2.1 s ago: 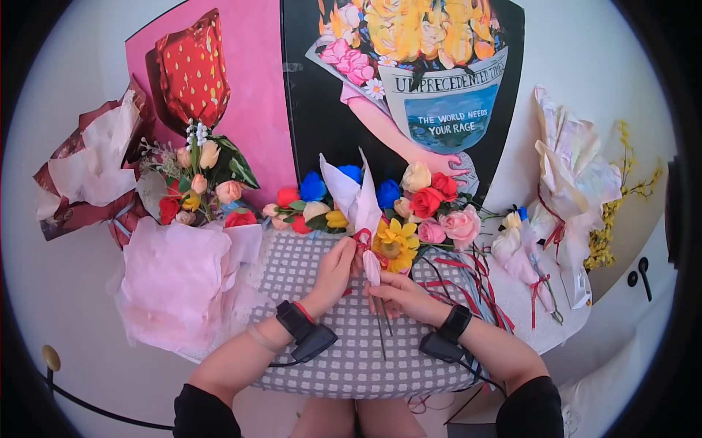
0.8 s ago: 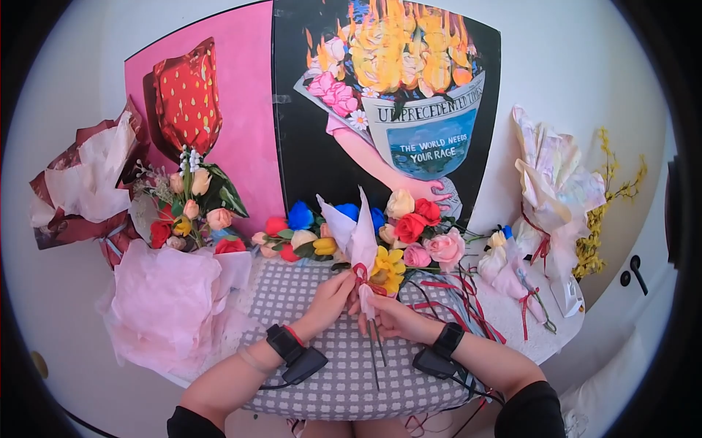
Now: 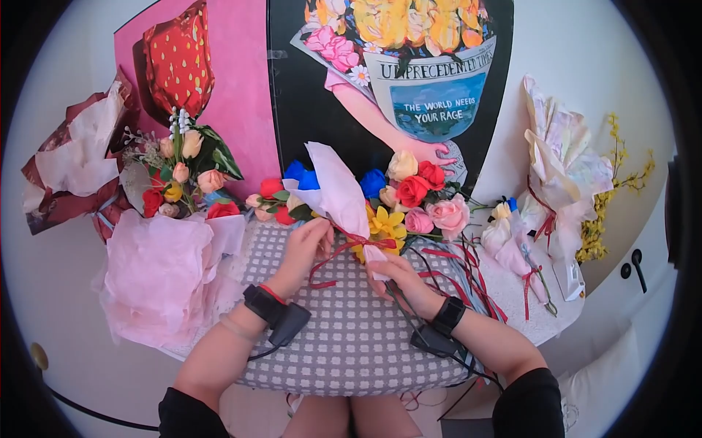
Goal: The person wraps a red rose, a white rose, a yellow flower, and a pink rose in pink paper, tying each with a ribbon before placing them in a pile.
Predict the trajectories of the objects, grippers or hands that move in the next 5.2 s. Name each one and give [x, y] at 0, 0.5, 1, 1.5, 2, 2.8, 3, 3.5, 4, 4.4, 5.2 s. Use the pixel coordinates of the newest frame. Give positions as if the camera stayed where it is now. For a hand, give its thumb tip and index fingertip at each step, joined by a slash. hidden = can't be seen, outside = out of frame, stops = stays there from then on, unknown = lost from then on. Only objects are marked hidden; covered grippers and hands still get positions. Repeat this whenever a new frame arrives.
pink wrapping paper sheet: [342, 201] [355, 206] [362, 202] [354, 209] [358, 201] [360, 205] [354, 202] [369, 194] [350, 210] [333, 213] [323, 204]
red ribbon: [351, 241] [358, 247] [363, 244] [363, 249] [365, 246] [360, 248] [360, 249] [350, 237] [373, 274] [362, 280] [588, 305]
red and blue rose pair: [311, 183] [340, 177] [346, 168] [333, 183] [331, 171] [334, 181] [327, 179] [346, 159] [320, 184] [301, 189] [293, 189]
left hand: [324, 224]/[332, 240] [347, 241]/[353, 254] [352, 242]/[361, 250] [351, 242]/[358, 250] [353, 244]/[357, 250] [364, 258]/[359, 257] [353, 240]/[348, 255] [248, 194]/[258, 205] [347, 248]/[350, 242] [348, 247]/[354, 242] [339, 235]/[342, 236]
right hand: [375, 262]/[372, 274] [371, 260]/[356, 276] [377, 257]/[356, 268] [377, 256]/[359, 266] [383, 248]/[365, 263] [374, 254]/[363, 264] [372, 256]/[358, 264] [389, 250]/[372, 256] [365, 265]/[354, 274] [364, 268]/[382, 253] [623, 215]/[620, 240]

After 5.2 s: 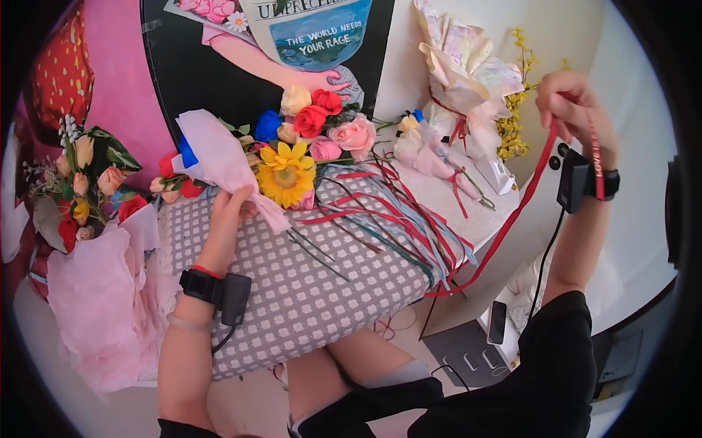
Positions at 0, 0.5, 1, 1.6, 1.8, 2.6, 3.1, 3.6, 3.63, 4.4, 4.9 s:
pink wrapping paper sheet: [222, 159] [223, 162] [222, 159] [247, 147] [244, 150] [244, 154] [252, 158] [243, 152] [243, 152] [260, 148] [235, 141]
red ribbon: [534, 181] [419, 211] hidden hidden hidden hidden hidden hidden hidden hidden hidden
red and blue rose pair: [188, 153] [186, 153] [187, 149] [223, 117] [218, 119] [231, 132] [229, 123] [209, 118] [209, 118] [185, 123] [170, 158]
left hand: [247, 184]/[251, 185] [249, 189]/[251, 188] [247, 183]/[250, 184] [265, 190]/[265, 184] [263, 189]/[261, 186] [255, 191]/[257, 201] [269, 191]/[268, 185] [265, 189]/[252, 186] [266, 189]/[253, 186] [255, 183]/[250, 170] [246, 176]/[245, 157]
right hand: [547, 91]/[549, 115] [392, 159]/[405, 166] [334, 150]/[343, 158] [283, 209]/[282, 222] [283, 207]/[280, 216] [283, 226]/[271, 224] [280, 232]/[268, 222] [273, 237]/[270, 203] [273, 234]/[271, 202] [297, 179]/[285, 166] [282, 165]/[271, 150]

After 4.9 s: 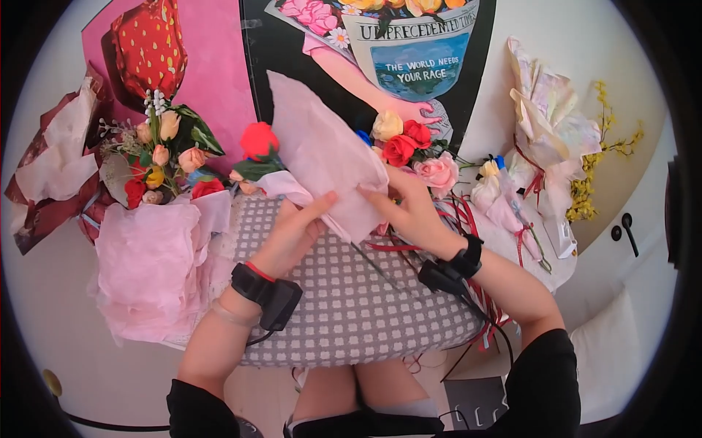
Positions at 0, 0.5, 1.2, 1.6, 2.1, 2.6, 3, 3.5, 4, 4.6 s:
pink wrapping paper sheet: [327, 159] [344, 135] [355, 145] [358, 173] [341, 167] [341, 162] [341, 164] [335, 169] [344, 192] [285, 253]
red and blue rose pair: [259, 157] [260, 181] [273, 189] [325, 83] [409, 67] [456, 89] [437, 117] [442, 142] stops
left hand: [332, 194]/[333, 174] [328, 204]/[331, 190] [347, 214]/[349, 207] [343, 204]/[341, 187] [296, 176]/[296, 170] [298, 181]/[297, 172] [301, 182]/[299, 174] [286, 180]/[288, 162] [244, 206]/[258, 178] [189, 272]/[195, 273]
right hand: [368, 193]/[360, 175] [411, 164]/[407, 159] [377, 228]/[380, 213] [436, 149]/[428, 156] [465, 111]/[461, 111] [465, 130]/[464, 125] [470, 145]/[469, 142] [481, 149]/[477, 140] [402, 197]/[389, 185] [410, 250]/[389, 239]

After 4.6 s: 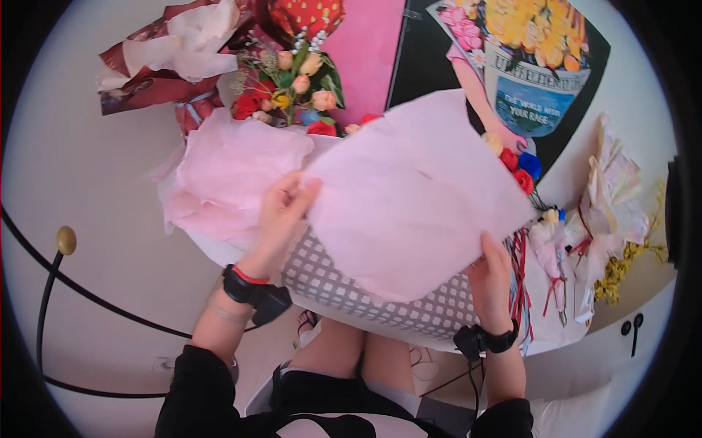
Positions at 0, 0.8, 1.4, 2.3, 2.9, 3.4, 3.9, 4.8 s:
pink wrapping paper sheet: [411, 197] [225, 141] [247, 156] [247, 165] [240, 167] [249, 171] stops
wrapped cream, white and blue bouquet: [555, 222] [555, 222] [555, 222] [555, 222] [555, 222] [555, 222] [555, 222] [570, 230]
left hand: [312, 183]/[315, 186] [255, 193]/[265, 164] [324, 157]/[311, 122] [222, 161]/[227, 166] [270, 176]/[262, 159] [446, 162]/[451, 163] [455, 202]/[458, 203] [463, 219]/[467, 225]
right hand: [487, 237]/[473, 225] [449, 283]/[441, 282] [444, 295]/[435, 294] [448, 301]/[439, 299] [450, 301]/[441, 300] [453, 301]/[445, 298] [515, 302]/[512, 294] [582, 257]/[588, 255]

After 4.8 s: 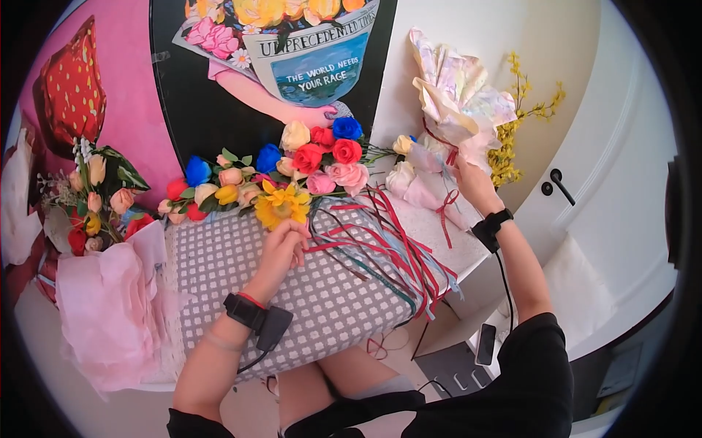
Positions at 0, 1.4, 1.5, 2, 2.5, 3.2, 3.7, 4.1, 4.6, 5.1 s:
wrapped cream, white and blue bouquet: [428, 157] [253, 192] [259, 189] [260, 183] [256, 185] [267, 183] [251, 185] [256, 194] [282, 185] [264, 192]
light blue ribbon: [444, 170] [272, 228] [273, 225] [275, 222] [270, 229] [277, 220] [269, 226] [275, 229] [282, 232] [276, 238]
left hand: [299, 233]/[307, 236] [251, 221]/[267, 227] [246, 219]/[262, 225] [256, 228]/[263, 231] [229, 219]/[259, 224] [275, 239]/[266, 234] [248, 227]/[251, 233] [266, 238]/[262, 237] [255, 227]/[262, 236] [244, 220]/[249, 228]
right hand: [456, 173]/[460, 167] [286, 238]/[277, 237] [289, 230]/[278, 232] [289, 231]/[279, 230] [288, 236]/[278, 234] [289, 231]/[282, 228] [284, 241]/[276, 235] [287, 244]/[276, 241] [289, 238]/[276, 245] [283, 244]/[276, 255]

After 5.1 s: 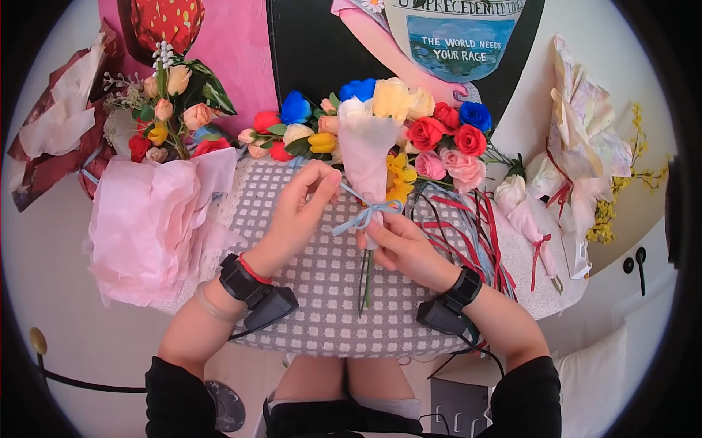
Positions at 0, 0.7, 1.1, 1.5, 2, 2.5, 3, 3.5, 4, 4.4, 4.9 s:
wrapped cream, white and blue bouquet: [367, 153] [391, 152] [371, 145] [388, 150] [359, 157] [386, 148] [421, 184] [425, 181] [428, 181] [423, 181] [417, 185]
light blue ribbon: [367, 211] [382, 202] [371, 203] [378, 203] [373, 192] [379, 206] [389, 230] [390, 215] [392, 214] [391, 226] [391, 235]
left hand: [336, 176]/[339, 188] [356, 213]/[350, 203] [331, 174]/[339, 187] [343, 188]/[336, 183] [359, 215]/[356, 214] [363, 226]/[362, 218] [364, 232]/[363, 228] [349, 205]/[346, 203] [320, 162]/[314, 154] [377, 246]/[374, 230] [375, 241]/[376, 231]
right hand: [373, 221]/[359, 230] [385, 209]/[369, 213] [382, 214]/[366, 220] [382, 215]/[369, 215] [405, 195]/[370, 202] [392, 203]/[366, 201] [410, 192]/[389, 198] [411, 184]/[398, 195] [416, 186]/[402, 201] [404, 194]/[388, 204] [398, 200]/[383, 202]

